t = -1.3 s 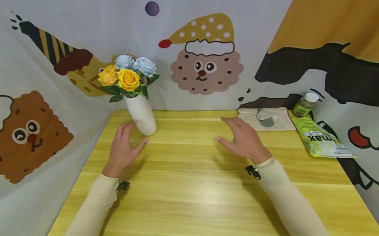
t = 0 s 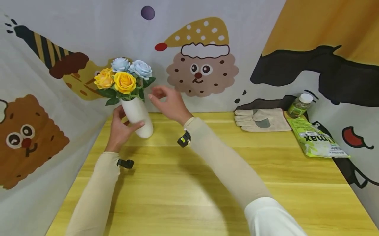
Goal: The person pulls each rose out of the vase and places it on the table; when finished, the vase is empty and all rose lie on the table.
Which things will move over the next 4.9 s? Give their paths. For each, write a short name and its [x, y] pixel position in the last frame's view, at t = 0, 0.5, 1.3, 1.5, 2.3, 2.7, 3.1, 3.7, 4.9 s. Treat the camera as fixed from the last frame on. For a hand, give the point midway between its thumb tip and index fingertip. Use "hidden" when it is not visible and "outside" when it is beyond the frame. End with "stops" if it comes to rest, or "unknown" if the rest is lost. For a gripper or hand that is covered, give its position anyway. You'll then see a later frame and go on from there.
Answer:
light blue rose: [140, 69] [140, 69] [140, 70] [140, 68] [142, 59] [152, 52] [165, 52] [202, 49] [196, 90]
right hand: [150, 93] [143, 87] [142, 87] [141, 86] [139, 77] [144, 69] [151, 67] [180, 57] [186, 106]

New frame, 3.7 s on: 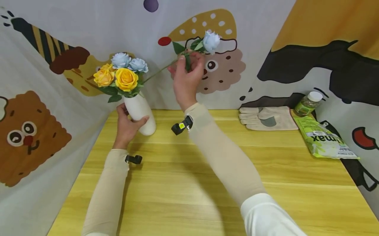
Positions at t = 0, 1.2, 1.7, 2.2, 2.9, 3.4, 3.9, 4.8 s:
light blue rose: [208, 43] [201, 88] [181, 110] [165, 129] [161, 133] stops
right hand: [185, 52] [190, 103] [175, 126] [162, 145] [159, 148] [161, 146] [159, 129] [138, 82]

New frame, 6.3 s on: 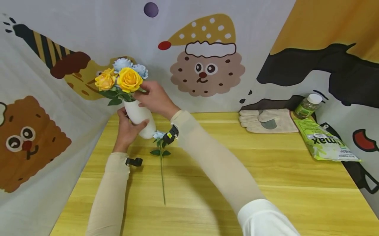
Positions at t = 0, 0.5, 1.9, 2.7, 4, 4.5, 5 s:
yellow rose: [129, 80] [134, 72] [206, 75] [203, 91] [177, 131] [174, 134] [174, 134]
right hand: [130, 89] [135, 86] [187, 82] [199, 105] [177, 143] [174, 146] [175, 139]

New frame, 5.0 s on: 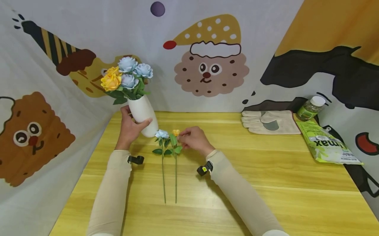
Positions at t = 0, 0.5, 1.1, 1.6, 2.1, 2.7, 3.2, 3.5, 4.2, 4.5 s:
light blue rose: [143, 71] [143, 71] [143, 71] [143, 71] [141, 70] [145, 66] [152, 55] [167, 54] [198, 65] [213, 73]
right hand: [178, 138] [167, 118] [154, 89] [147, 80] [142, 81] [144, 79] [148, 71] [157, 68] [183, 73] [197, 76]

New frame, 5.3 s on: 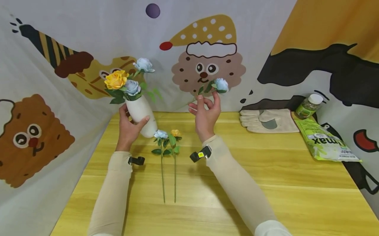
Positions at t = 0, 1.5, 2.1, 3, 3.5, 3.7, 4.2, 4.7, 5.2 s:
light blue rose: [220, 85] [188, 132] stops
light blue rose: [143, 66] [143, 66] [143, 66] [143, 66] [143, 66] [143, 66] [142, 66] [146, 62] [163, 57]
right hand: [207, 91] [189, 146] [191, 144] [170, 109] [157, 81] [150, 78] [142, 82] [143, 77] [152, 70]

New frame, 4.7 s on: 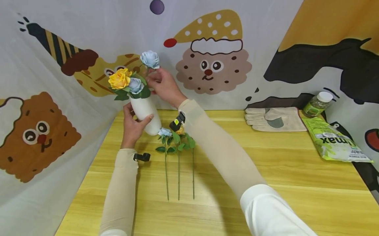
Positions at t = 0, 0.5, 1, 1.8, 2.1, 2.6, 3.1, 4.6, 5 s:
light blue rose: [150, 60] [166, 54] [188, 41] [231, 79] [228, 88] [221, 93] [211, 106] [206, 130] [206, 130]
right hand: [147, 75] [156, 68] [173, 56] [212, 82] [212, 94] [210, 105] [208, 120] [207, 143] [209, 143]

